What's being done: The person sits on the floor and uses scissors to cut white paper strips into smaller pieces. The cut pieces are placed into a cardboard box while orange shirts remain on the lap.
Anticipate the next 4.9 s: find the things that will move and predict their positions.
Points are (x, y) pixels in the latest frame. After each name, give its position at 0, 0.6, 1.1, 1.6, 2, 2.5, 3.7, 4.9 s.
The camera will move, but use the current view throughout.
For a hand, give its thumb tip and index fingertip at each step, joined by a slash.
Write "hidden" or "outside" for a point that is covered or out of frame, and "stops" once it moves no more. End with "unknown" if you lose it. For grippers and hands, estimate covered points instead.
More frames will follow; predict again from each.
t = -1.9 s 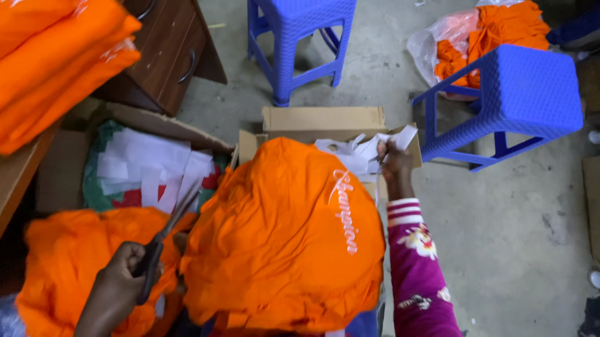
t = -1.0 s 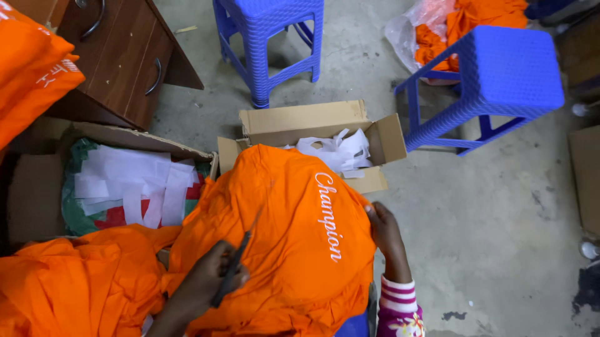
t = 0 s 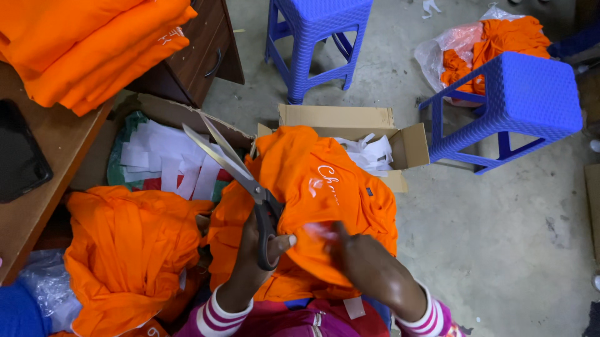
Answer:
black-handled scissors: (258, 192) (290, 192) (225, 138) (283, 171) (310, 191) (277, 130) (215, 141) (226, 169)
orange Champion shirt: (300, 201) (284, 211) (292, 207) (294, 210) (270, 194) (295, 121) (312, 168) (315, 170)
white embroidered backing sheet: (321, 232) (324, 226) (327, 220) (349, 170) (353, 150) (367, 176) (311, 212) (313, 199)
left hand: (296, 241)/(287, 219) (315, 249)/(319, 223) (266, 174)/(241, 162) (299, 194)/(280, 193) (327, 224)/(314, 219) (294, 164)/(276, 159) (249, 189)/(237, 167) (246, 166)/(255, 164)
right hand: (337, 259)/(334, 251) (302, 234)/(295, 227) (328, 229)/(327, 222) (374, 176)/(368, 176) (376, 171)/(382, 153) (372, 202)/(383, 185) (347, 261)/(360, 242) (369, 252)/(361, 247)

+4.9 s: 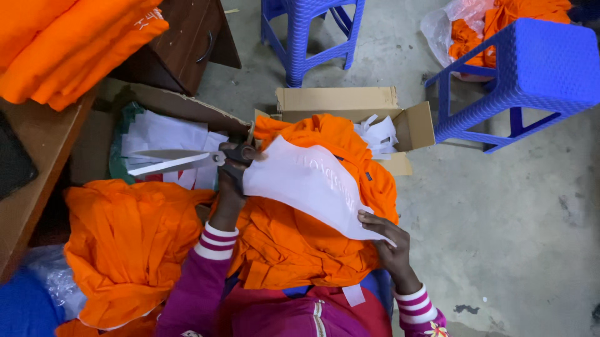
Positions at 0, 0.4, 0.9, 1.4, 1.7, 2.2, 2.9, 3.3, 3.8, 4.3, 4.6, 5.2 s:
black-handled scissors: (217, 157) (256, 98) (342, 68) (279, 270) (281, 268) (289, 260) (299, 209) (301, 179) (288, 136) (272, 64) (275, 81) (225, 76)
orange Champion shirt: (314, 154) (306, 176) (304, 175) (285, 157) (285, 157) (284, 157) (280, 159) (286, 160) (279, 158) (313, 155) (330, 141) (318, 133)
white embroidered backing sheet: (309, 185) (321, 180) (339, 170) (325, 145) (328, 147) (329, 152) (323, 161) (332, 164) (304, 199) (299, 160) (302, 165) (293, 154)
wide white paper strip: hidden hidden hidden hidden hidden hidden hidden hidden (324, 177) (385, 127) (357, 121) (373, 133)
left hand: (238, 154)/(248, 151) (277, 133)/(254, 117) (321, 105)/(312, 88) (272, 318)/(274, 306) (273, 326)/(267, 311) (282, 311)/(276, 301) (302, 259)/(293, 256) (312, 224)/(304, 227) (299, 173)/(306, 178) (288, 98)/(275, 97) (290, 121)/(280, 105) (271, 111)/(253, 102)
right hand: (368, 238)/(360, 233) (360, 239)/(359, 241) (349, 240)/(342, 235) (328, 206)/(324, 213) (326, 213)/(327, 209) (323, 224)/(318, 220) (321, 238)/(312, 254) (325, 252)/(321, 246) (332, 261)/(328, 249) (392, 185)/(388, 190) (381, 141)/(380, 146) (383, 163)/(372, 173)

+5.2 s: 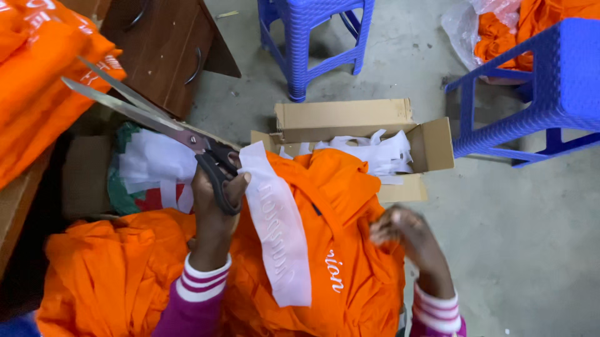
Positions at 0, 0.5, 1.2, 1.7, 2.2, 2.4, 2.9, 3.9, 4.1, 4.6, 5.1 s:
black-handled scissors: (194, 140) (146, 218) (252, 238) (253, 258) (249, 260) (291, 299) (290, 328) (263, 324) outside (272, 334) outside
orange Champion shirt: (309, 201) (288, 221) (288, 225) (290, 237) (292, 238) (293, 231) (300, 246) (309, 240) (311, 242) stops
white embroidered backing sheet: (278, 229) (298, 252) (322, 269) (339, 280) (339, 283) (357, 276) (360, 297) (356, 299) (352, 317) (353, 319) (354, 332)
left hand: (251, 178)/(230, 165) (225, 255)/(207, 256) (277, 284)/(267, 265) (280, 307)/(260, 292) (283, 323)/(267, 299) outside outside outside/(227, 334) outside outside outside
right hand: (392, 222)/(378, 229) (377, 281)/(372, 283) (361, 266)/(372, 259) (268, 314)/(291, 292) (292, 309)/(289, 288) (349, 289)/(346, 313) (354, 317)/(350, 331) (349, 313)/(342, 323) (345, 331)/outside outside outside

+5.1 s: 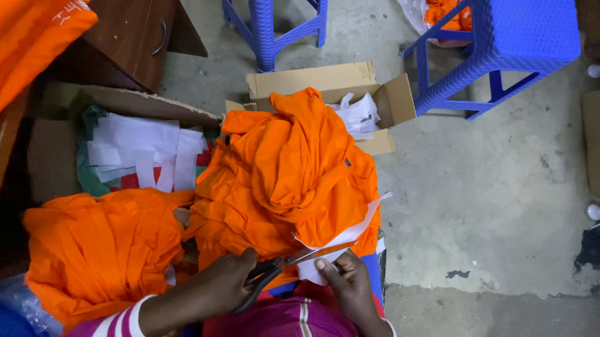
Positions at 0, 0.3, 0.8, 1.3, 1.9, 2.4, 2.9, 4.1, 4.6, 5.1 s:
black-handled scissors: (284, 261) (285, 260) (287, 249) (290, 258) (297, 244) (300, 246) (291, 238) (312, 189) (215, 145) (42, 311)
orange Champion shirt: (300, 168) (300, 170) (298, 169) (300, 166) (299, 171) (296, 171) (297, 169) (287, 157) (262, 160) (110, 294)
white embroidered backing sheet: (342, 239) (340, 234) (333, 230) (338, 229) (329, 225) (318, 234) (309, 230) hidden (229, 175) outside
narrow white paper strip: hidden hidden hidden (318, 267) (314, 262) (310, 261) (329, 243) (302, 255) (290, 242) (302, 212)
left hand: (264, 289)/(251, 281) (267, 290)/(258, 280) (268, 281)/(262, 268) (272, 294)/(261, 287) (279, 272)/(277, 254) (285, 278)/(276, 257) (275, 261)/(264, 256) (297, 233)/(284, 210) (213, 188)/(190, 177) outside
right hand: (320, 266)/(327, 279) (309, 270)/(302, 266) (319, 264)/(322, 253) (323, 258)/(326, 266) (318, 269)/(321, 258) (328, 251)/(332, 251) (348, 249)/(344, 244) (305, 261)/(307, 240) (315, 249)/(313, 228) (329, 216)/(327, 210)

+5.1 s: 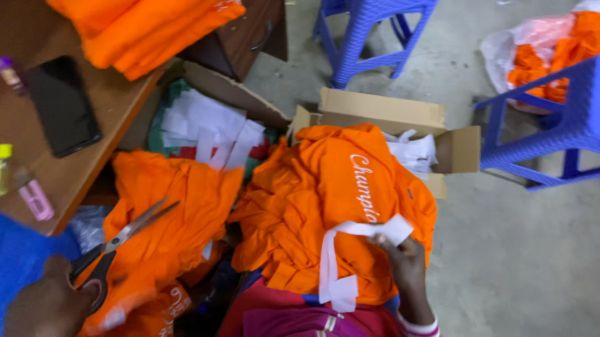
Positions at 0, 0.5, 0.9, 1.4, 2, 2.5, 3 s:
black-handled scissors: (112, 243) (256, 171) (266, 164) (328, 200) (336, 192) (359, 189) (329, 180)
orange Champion shirt: (150, 248) (163, 209) stops
orange Champion shirt: (342, 206) (342, 206) (342, 206) (342, 206) (345, 188) (334, 199) (342, 195)
narrow white paper strip: (356, 229) (411, 124) (409, 136) (409, 150) stops
left hand: (97, 287)/(72, 286) (242, 205)/(234, 199) (255, 197)/(251, 187) (322, 233)/(314, 224) (337, 242)/(322, 221) (360, 237)/(352, 218) (336, 226)/(323, 211)
right hand: (380, 241)/(379, 235) (430, 140)/(432, 144) (423, 145)/(429, 147) (395, 223)/(407, 210) (323, 286)/(321, 278) (370, 249)/(369, 240) (348, 220)/(365, 210)

